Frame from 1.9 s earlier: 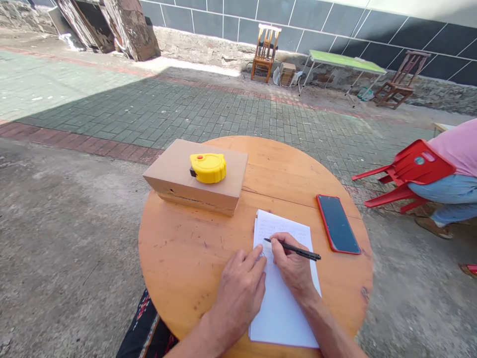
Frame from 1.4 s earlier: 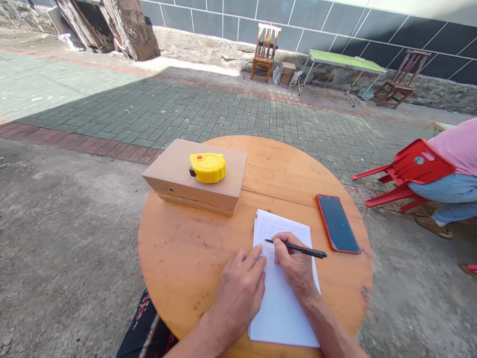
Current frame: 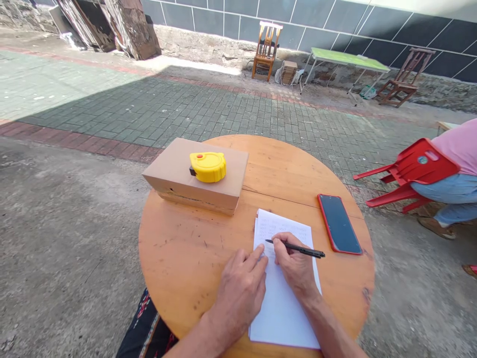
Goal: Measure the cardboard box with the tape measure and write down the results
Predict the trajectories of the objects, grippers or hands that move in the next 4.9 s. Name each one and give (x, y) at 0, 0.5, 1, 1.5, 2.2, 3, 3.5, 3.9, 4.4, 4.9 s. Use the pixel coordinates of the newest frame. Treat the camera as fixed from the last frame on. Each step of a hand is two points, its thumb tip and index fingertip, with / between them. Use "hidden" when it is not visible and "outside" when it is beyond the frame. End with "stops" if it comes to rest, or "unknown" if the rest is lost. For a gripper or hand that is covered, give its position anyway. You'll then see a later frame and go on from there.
black pen: (296, 248) (317, 249) (372, 291) (411, 351) outside outside outside stops
left hand: (260, 271)/(268, 261) (259, 272)/(269, 262) (259, 273)/(269, 263) (262, 274)/(269, 268) (263, 277)/(269, 272) (261, 278)/(268, 275) (260, 277)/(267, 277) (260, 275)/(268, 273) (260, 277)/(269, 275) (261, 280)/(268, 271)
right hand: (275, 238)/(273, 243) (286, 229)/(282, 233) (288, 227)/(283, 234) (289, 229)/(284, 234) (311, 250)/(295, 236) (340, 269)/(317, 252) (341, 245)/(353, 236) (345, 237)/(360, 232) (331, 271)/(329, 256) (329, 255)/(326, 246)

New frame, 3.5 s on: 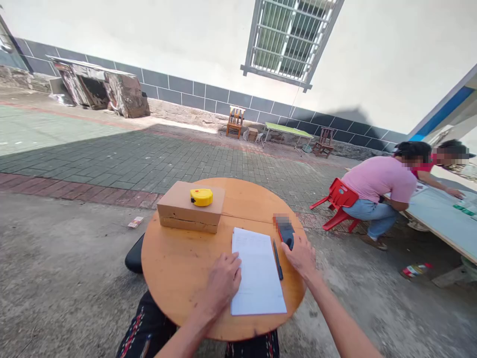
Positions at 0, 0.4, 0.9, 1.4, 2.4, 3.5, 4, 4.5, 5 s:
yellow tape measure: (201, 197) (201, 197) (201, 197) (201, 197) (241, 201) (205, 357) (222, 343) (235, 279) (238, 227)
brown cardboard box: (192, 207) (192, 207) (192, 207) (192, 207) (193, 224) (185, 241) stops
left hand: (237, 268)/(242, 269) (237, 268)/(243, 267) (237, 268)/(243, 268) (238, 269)/(242, 264) (154, 234)/(149, 218) outside (169, 339)/outside (118, 271)/(114, 289) (143, 217)/(138, 226)
right hand: (287, 242)/(294, 237) (290, 238)/(298, 234) (283, 261)/(282, 253) (277, 246)/(277, 243) (243, 199)/(240, 198) outside/(202, 328) outside/(216, 342) (232, 300)/(233, 273) (232, 240)/(234, 230)

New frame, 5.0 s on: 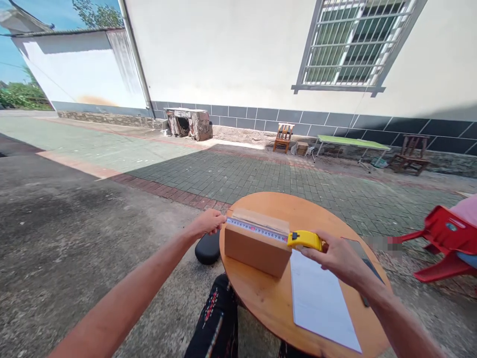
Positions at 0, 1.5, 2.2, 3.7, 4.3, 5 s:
yellow tape measure: (305, 241) (327, 251) (291, 283) (263, 286) (258, 277) (259, 280)
left hand: (230, 218)/(226, 224) (237, 227)/(227, 230) (252, 203)/(247, 209) (272, 216)/(267, 219) (270, 218)/(267, 218) (232, 235)/(240, 230)
right hand: (303, 250)/(302, 242) (326, 258)/(323, 251) (289, 287)/(299, 288) (259, 281)/(266, 271) (249, 267)/(253, 253) (251, 270)/(254, 256)

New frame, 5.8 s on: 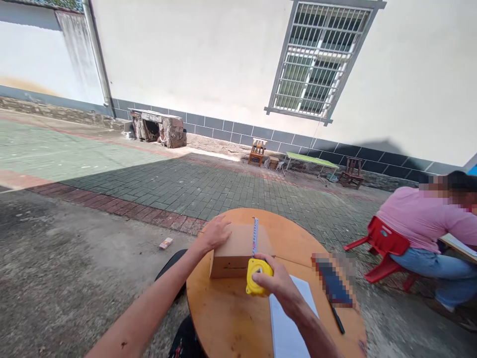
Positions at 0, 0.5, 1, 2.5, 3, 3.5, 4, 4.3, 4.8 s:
yellow tape measure: (259, 276) (251, 257) (252, 256) (262, 281) (262, 281) (261, 277) outside outside outside
left hand: (229, 233)/(231, 225) (228, 254)/(229, 244) (234, 248)/(244, 243) (242, 247)/(247, 244) (239, 248)/(241, 252) (238, 249)/(242, 252) (253, 250)/(248, 238) (249, 289)/(246, 281) outside/(238, 343)
right hand: (254, 277)/(253, 258) (243, 251)/(244, 252) (245, 251)/(244, 251) (257, 279)/(249, 268) (259, 279)/(252, 269) (259, 278)/(252, 261) outside/(268, 354) outside/(276, 355) outside

